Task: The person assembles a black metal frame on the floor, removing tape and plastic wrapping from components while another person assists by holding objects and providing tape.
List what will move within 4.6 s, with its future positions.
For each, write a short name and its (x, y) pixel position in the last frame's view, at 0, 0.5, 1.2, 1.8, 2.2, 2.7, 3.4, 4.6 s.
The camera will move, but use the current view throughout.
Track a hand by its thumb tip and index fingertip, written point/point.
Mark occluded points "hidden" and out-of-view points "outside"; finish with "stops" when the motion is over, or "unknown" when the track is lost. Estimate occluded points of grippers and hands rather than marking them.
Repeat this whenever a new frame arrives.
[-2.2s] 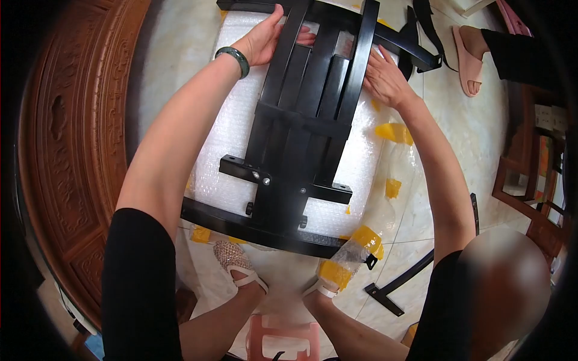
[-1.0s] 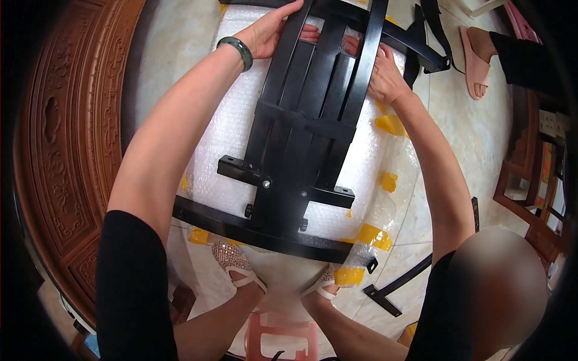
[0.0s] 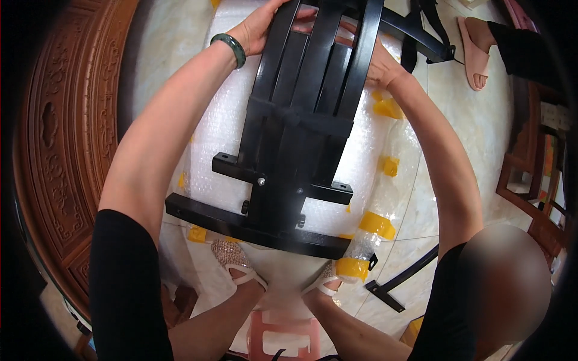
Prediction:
black metal frame bundle: (299, 120) (301, 118) (302, 118) (301, 117) (302, 117) (299, 115) (302, 108) (293, 130)
bubble wrap strip with yellow tape: (389, 162) (391, 162) (394, 158) (395, 158) (394, 155) (366, 127) (365, 122) (373, 105)
left hand: outside/(317, 16) (291, 1)/(307, 20) (290, 22)/(302, 29) (280, 22)/(290, 27) (267, 27)/(272, 27) (173, 88)/(175, 77) (205, 89)/(193, 88) (205, 107)/(204, 96)
right hand: (335, 64)/(329, 47) (332, 62)/(327, 44) (331, 64)/(325, 40) (333, 61)/(327, 29) (330, 71)/(330, 24) (327, 71)/(327, 32) (343, 55)/(335, 37) (303, 241)/(312, 222)

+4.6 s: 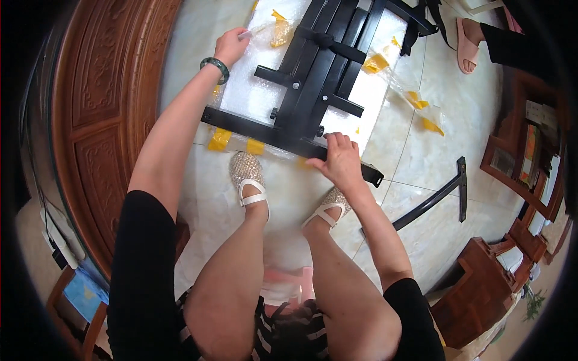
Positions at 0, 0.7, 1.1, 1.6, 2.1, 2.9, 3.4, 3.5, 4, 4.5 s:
black metal frame bundle: (325, 56) (328, 55) (324, 53) (325, 52) (327, 45) (329, 44) (331, 44) (329, 43) (331, 40) (321, 50)
bubble wrap strip with yellow tape: (378, 66) (380, 66) (377, 67) (377, 67) (377, 67) (377, 67) (377, 67) (378, 68) (352, 101) (356, 100)
left hand: (248, 39)/(246, 32) (258, 46)/(255, 37) (293, 106)/(277, 97) (301, 103)/(292, 99) (297, 102)/(296, 100) (301, 93)/(304, 103) (303, 94)/(305, 102) (303, 94)/(304, 102) (307, 92)/(307, 102) (304, 98)/(293, 101)
right hand: (316, 156)/(327, 137) (316, 165)/(322, 144) (312, 127)/(325, 122) (310, 122)/(318, 122) (312, 117)/(319, 118) (313, 126)/(319, 123) (401, 69)/(415, 64) (390, 65)/(401, 59) (356, 98)/(355, 96) (360, 97)/(369, 90)

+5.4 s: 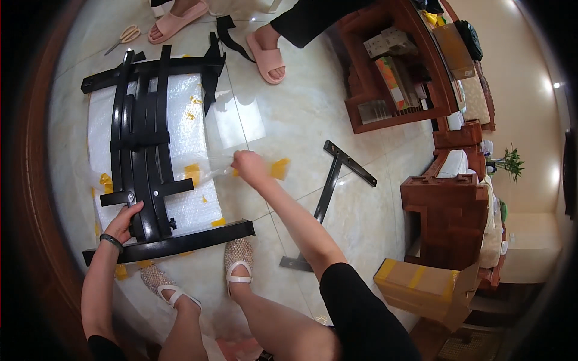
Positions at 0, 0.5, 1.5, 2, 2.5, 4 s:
bubble wrap strip with yellow tape: (204, 172) (204, 165) (327, 162) (223, 202) stops
black fabric strap: (210, 79) (210, 79) (210, 79) (207, 79) (221, 97) (226, 142)
left hand: (141, 202)/(144, 203) (146, 199)/(150, 202) (143, 202)/(150, 205) (143, 205)/(141, 213) (146, 204)/(146, 211) (151, 209)/(156, 219)
right hand: (232, 167)/(238, 165) (245, 155)/(250, 153) (374, 165)/(376, 164) (209, 105)/(223, 101) (246, 128)/(251, 133) (252, 68)/(253, 55)

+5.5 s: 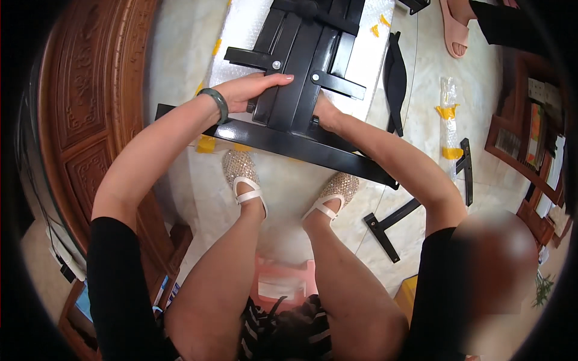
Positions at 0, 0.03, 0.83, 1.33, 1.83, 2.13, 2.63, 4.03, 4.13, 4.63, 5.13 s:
black metal frame bundle: (312, 23) (299, 25) (297, 25) (288, 36) stops
black fabric strap: (316, 119) (306, 118) (317, 122) (306, 117) (306, 117) (303, 117) (304, 115) (303, 105) (307, 104) (289, 108) (289, 107)
left hand: (275, 79)/(278, 91) (274, 79)/(277, 92) (276, 81)/(276, 93) (272, 91)/(257, 93) (271, 93)/(249, 99) (232, 109)/(223, 105) (229, 115)/(225, 108) (237, 83)/(226, 86) (240, 87)/(227, 87) (281, 108)/(288, 93) (285, 111)/(286, 102)
right hand: (286, 106)/(285, 105) (284, 106)/(283, 102) (323, 120)/(321, 120) (322, 113)/(324, 112) (320, 109)/(322, 110) (320, 115)/(326, 111) (315, 113)/(323, 112) (318, 103)/(330, 111) (326, 103)/(337, 110) (292, 112)/(296, 106) (289, 94)/(287, 89)

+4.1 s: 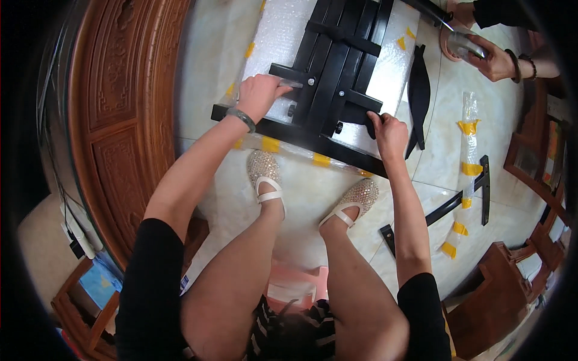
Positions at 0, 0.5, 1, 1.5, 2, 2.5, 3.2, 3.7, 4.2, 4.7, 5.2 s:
black fabric strap: (353, 114) (336, 115) (337, 112) (332, 107) (333, 108) (330, 105) (335, 108) stops
left hand: (289, 88)/(276, 86) (328, 114)/(336, 101) (331, 117)/(333, 109) (306, 101)/(289, 104) (304, 102)/(289, 102) (299, 101)/(291, 91) (299, 95)/(304, 45) (302, 101)/(305, 51) stops
right hand: (370, 116)/(379, 125) (337, 119)/(342, 114) (337, 102)/(336, 97) (356, 112)/(359, 109) (355, 111)/(355, 106) (356, 110)/(354, 107) (352, 107)/(362, 106) (351, 86)/(373, 70) (351, 85)/(370, 68) (354, 86)/(371, 69) (355, 88)/(372, 75)

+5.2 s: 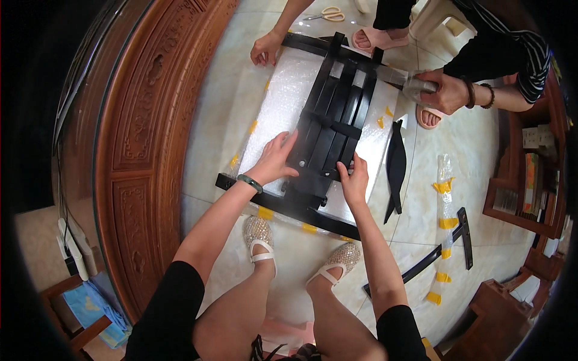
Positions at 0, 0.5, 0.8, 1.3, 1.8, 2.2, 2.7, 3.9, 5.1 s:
black metal frame bundle: (331, 125) (327, 126) (327, 126) (327, 126) (327, 126) (326, 126) (339, 131) (339, 144) (333, 152)
white bubble-wrapped panel: (319, 132) (319, 132) (319, 132) (319, 132) (314, 131) (317, 132) (329, 137) (331, 145) (323, 148)
left hand: (295, 173)/(295, 132) (295, 173)/(295, 131) (291, 173)/(292, 131) (261, 119)/(249, 118) (259, 108)/(249, 121) (255, 106)/(252, 120) (256, 107)/(264, 119) (246, 117)/(257, 127) (238, 124)/(249, 128)
right hand: (339, 164)/(354, 152) (342, 165)/(356, 152) (355, 165)/(363, 156) (373, 168)/(369, 172) (377, 151)/(369, 162) (382, 155)/(372, 170) (388, 156)/(380, 166) (394, 174)/(383, 179) (393, 175)/(382, 180)

